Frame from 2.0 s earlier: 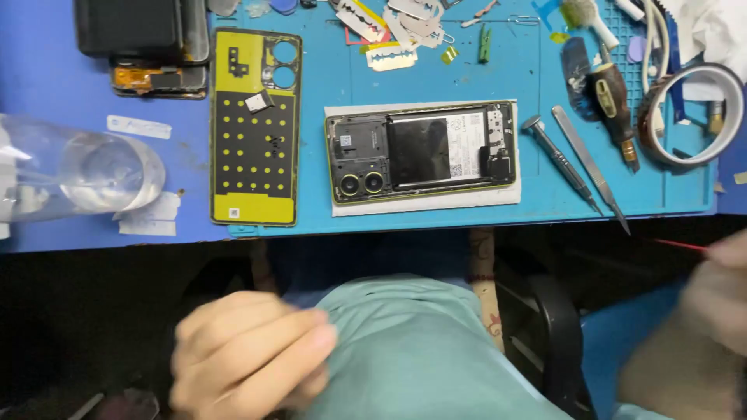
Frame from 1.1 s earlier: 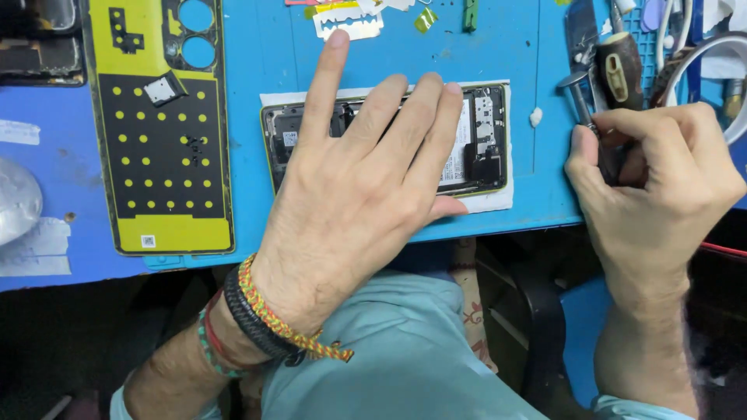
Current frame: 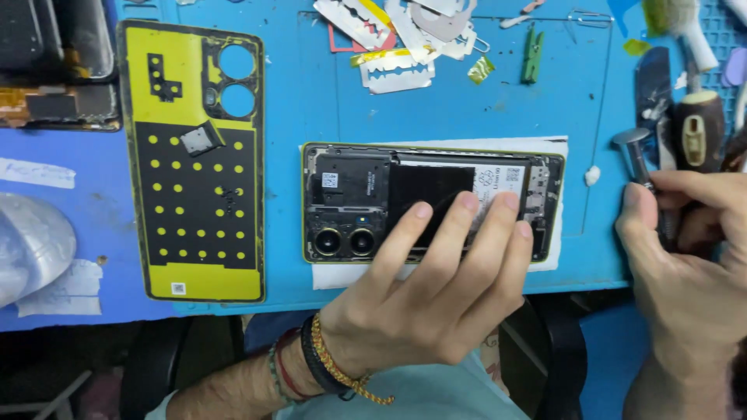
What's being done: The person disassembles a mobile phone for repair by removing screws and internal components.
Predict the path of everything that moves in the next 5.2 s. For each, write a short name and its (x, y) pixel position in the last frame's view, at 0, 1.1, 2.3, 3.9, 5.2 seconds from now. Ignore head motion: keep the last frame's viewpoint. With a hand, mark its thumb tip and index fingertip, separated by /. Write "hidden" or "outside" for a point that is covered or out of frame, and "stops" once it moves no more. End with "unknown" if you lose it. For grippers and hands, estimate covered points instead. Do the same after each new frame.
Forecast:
opened smartphone with yellow-green frame: (433, 204) (421, 223) (434, 200) (431, 203) (432, 288)
slim gray precision screwdriver: (650, 198) (659, 175) (688, 207) (664, 189) hidden
left hand: (515, 271)/(517, 217) (486, 283)/(494, 245) (501, 258)/(512, 228) (506, 269)/(522, 238) (483, 328)/(493, 314)
right hand: (637, 213)/(660, 199) (640, 197)/(625, 181) (674, 228)/(695, 212) (649, 206)/(674, 187) unknown

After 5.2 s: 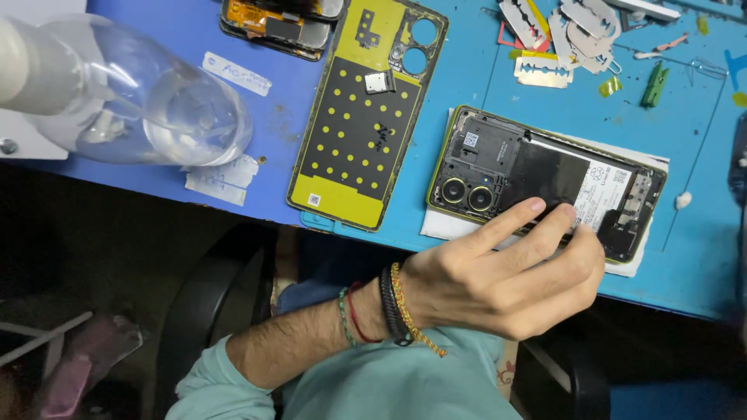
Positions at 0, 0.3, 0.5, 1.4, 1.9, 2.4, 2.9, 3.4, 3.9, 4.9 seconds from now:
slim gray precision screwdriver: hidden (736, 251) (724, 254) (732, 268) outside outside outside (737, 123) (719, 115) (692, 124)
left hand: (569, 265)/(581, 254) (468, 294)/(492, 269) (389, 193)/(390, 172) (349, 153)/(348, 164) (368, 125)/(357, 124) (520, 174)/(494, 172) (573, 160)/(559, 148) (579, 159)/(553, 148) (518, 178)/(539, 144) (352, 156)/(369, 112)

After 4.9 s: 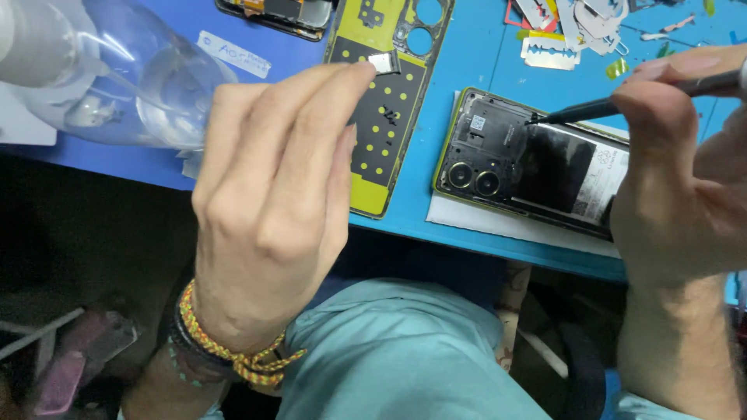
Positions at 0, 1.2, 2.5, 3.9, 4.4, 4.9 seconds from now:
slim gray precision screwdriver: (648, 99) (652, 81) (631, 100) (635, 135) (626, 150) (612, 175)
left hand: (347, 132)/(365, 78) (367, 162)/(366, 172) (407, 142)/(391, 140) (492, 154)/(489, 143) (490, 163)/(486, 154) (480, 195)/(478, 172)
right hand: (665, 101)/(653, 86) (644, 102)/outside (597, 107)/outside (693, 140)/(656, 112) (618, 146)/(637, 142) (553, 164)/(590, 156)

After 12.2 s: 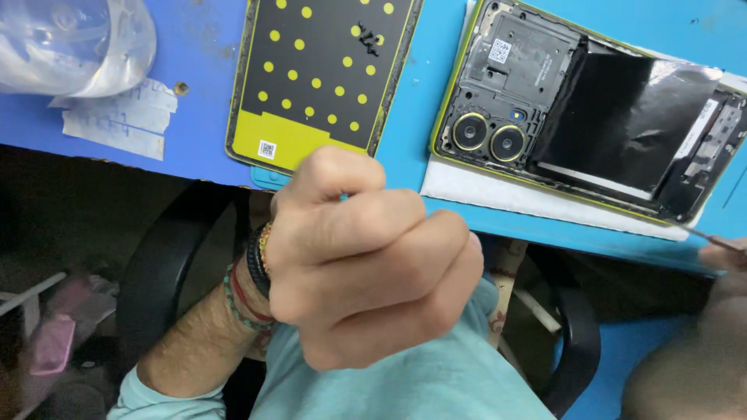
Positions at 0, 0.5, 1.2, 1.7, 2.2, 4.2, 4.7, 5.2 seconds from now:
opened smartphone with yellow-green frame: (595, 114) (595, 114) (607, 105) (627, 84) (605, 71) (616, 86) stops
slim gray precision screwdriver: (726, 244) (693, 239) (720, 188) outside (737, 88) hidden hidden hidden
left hand: (418, 263)/(453, 224) (425, 250)/(413, 258) (436, 233)/(457, 226) (451, 221)/(483, 186) (464, 237)/(481, 193) (442, 191)/(479, 166) (504, 203)/(526, 173) (513, 190)/(525, 167)
right hand: (719, 253)/(720, 258) (688, 266)/(672, 230) (617, 211)/(671, 128) (602, 195)/(686, 85) (613, 188)/outside unknown

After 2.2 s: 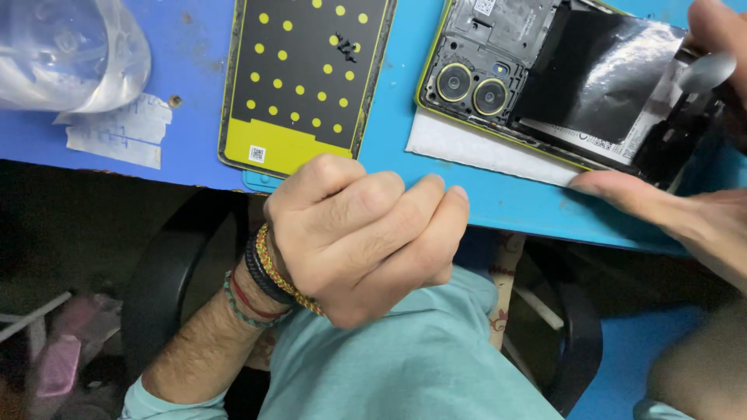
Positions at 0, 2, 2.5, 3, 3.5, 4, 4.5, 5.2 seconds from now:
opened smartphone with yellow-green frame: (572, 72) (586, 83) (586, 83) (586, 83) (586, 83) (586, 83) (586, 83) hidden
slim gray precision screwdriver: (700, 79) hidden hidden hidden outside hidden hidden hidden
left hand: (446, 239)/(460, 196) (423, 195)/(456, 169) (482, 204)/(502, 175) (491, 190)/(502, 168) (480, 195)/(493, 175) (483, 187)/(502, 169) (489, 196)/(499, 174) (498, 206)/(498, 173)

